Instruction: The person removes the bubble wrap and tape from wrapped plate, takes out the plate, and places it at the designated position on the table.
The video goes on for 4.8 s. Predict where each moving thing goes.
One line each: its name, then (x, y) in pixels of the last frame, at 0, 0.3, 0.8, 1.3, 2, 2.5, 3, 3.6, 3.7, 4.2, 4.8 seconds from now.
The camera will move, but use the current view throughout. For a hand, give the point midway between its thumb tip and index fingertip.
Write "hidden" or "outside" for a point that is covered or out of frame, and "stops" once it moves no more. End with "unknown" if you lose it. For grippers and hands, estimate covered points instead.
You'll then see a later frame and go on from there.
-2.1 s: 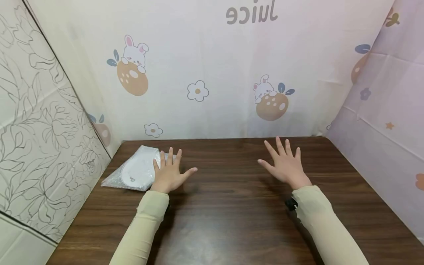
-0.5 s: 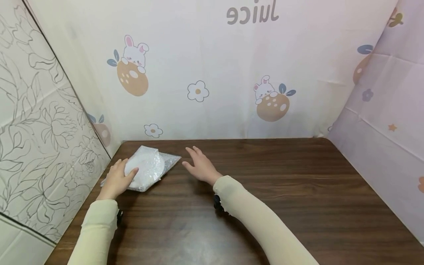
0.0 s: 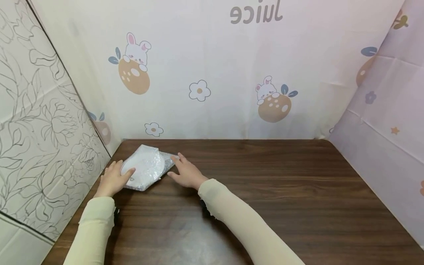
white plate: (143, 168) (143, 168) (144, 168) (149, 169) (161, 170) (171, 171) (181, 171) (189, 172) (190, 172) (198, 173) (205, 174)
bubble wrap sheet: (144, 167) (144, 167) (145, 167) (151, 168) (162, 169) (173, 170) (183, 170) (191, 171) (192, 171) (199, 172) (207, 174)
left hand: (133, 165) (132, 167) (135, 169) (141, 170) (151, 171) (161, 173) unknown
right hand: (175, 165) (167, 173) (168, 177) (174, 177) (185, 179) (196, 180) (207, 181) (216, 183) (218, 184) (225, 186) (234, 188)

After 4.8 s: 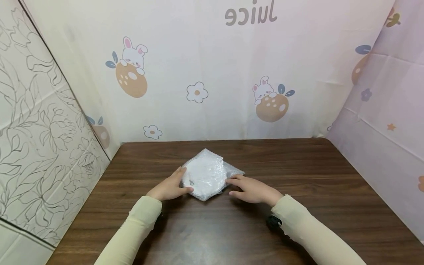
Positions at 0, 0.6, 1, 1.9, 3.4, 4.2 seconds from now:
white plate: (204, 175) (212, 176) (216, 177) stops
bubble wrap sheet: (205, 174) (214, 175) (217, 176) stops
left hand: (195, 178) (203, 178) (206, 179) (209, 180) (214, 187) (214, 185)
right hand: (233, 188) (241, 188) (245, 188) (247, 183) (235, 195) (235, 196)

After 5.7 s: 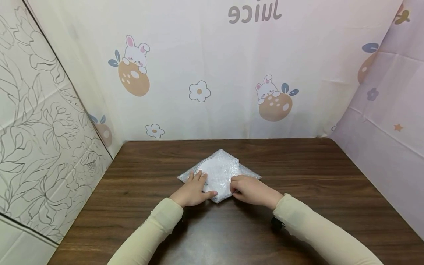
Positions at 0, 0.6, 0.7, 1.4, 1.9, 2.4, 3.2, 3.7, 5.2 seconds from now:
clear tape strip: (231, 189) (232, 188) (232, 188) (231, 187) (231, 186) (231, 185) (229, 183) (228, 181) (227, 177)
right hand: (241, 195) (241, 193) (241, 193) (241, 191) (240, 190) (239, 189) (237, 186) (236, 184) (235, 179)

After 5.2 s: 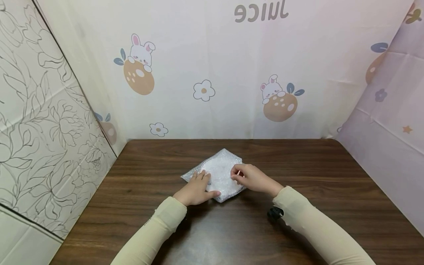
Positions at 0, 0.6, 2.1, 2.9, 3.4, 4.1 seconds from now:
right hand: (238, 179) (239, 176) (243, 173) (249, 170) (247, 175) (245, 180)

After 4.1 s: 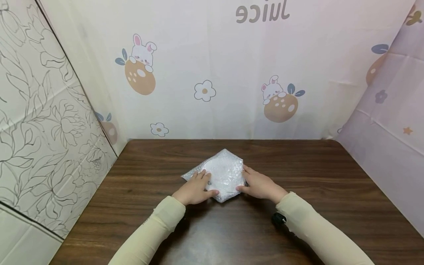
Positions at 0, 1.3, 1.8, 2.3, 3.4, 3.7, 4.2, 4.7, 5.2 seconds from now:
left hand: (220, 184) (215, 173) (216, 174) (216, 172) (233, 191) (234, 194) (234, 190) (232, 186) (232, 182)

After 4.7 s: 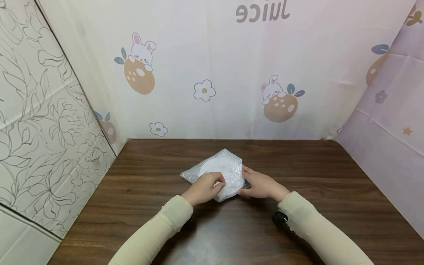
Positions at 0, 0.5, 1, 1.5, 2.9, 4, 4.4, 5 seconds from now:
left hand: (231, 186) (231, 182) (224, 172) (211, 167) (196, 149) (211, 155) (209, 158) (208, 158)

